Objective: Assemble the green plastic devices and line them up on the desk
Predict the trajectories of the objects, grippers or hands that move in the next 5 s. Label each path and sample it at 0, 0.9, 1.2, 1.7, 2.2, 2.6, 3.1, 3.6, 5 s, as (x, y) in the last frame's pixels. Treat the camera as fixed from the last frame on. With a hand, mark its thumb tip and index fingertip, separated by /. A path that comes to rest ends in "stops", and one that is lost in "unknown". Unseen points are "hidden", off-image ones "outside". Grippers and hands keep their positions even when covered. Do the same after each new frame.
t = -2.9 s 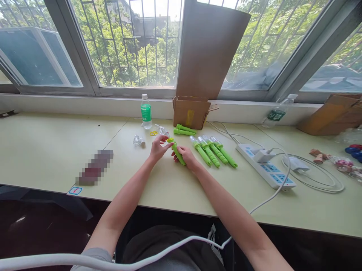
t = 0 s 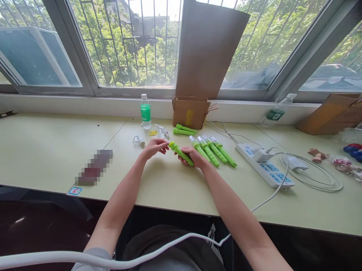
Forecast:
left hand: (169, 143)/(170, 146) (171, 146)/(171, 147) (171, 145)/(171, 146) (169, 141)/(168, 143) (171, 142)/(169, 143) (174, 145)/(172, 141) (175, 145)/(173, 139) (175, 146)/(170, 141) (174, 146)/(169, 143)

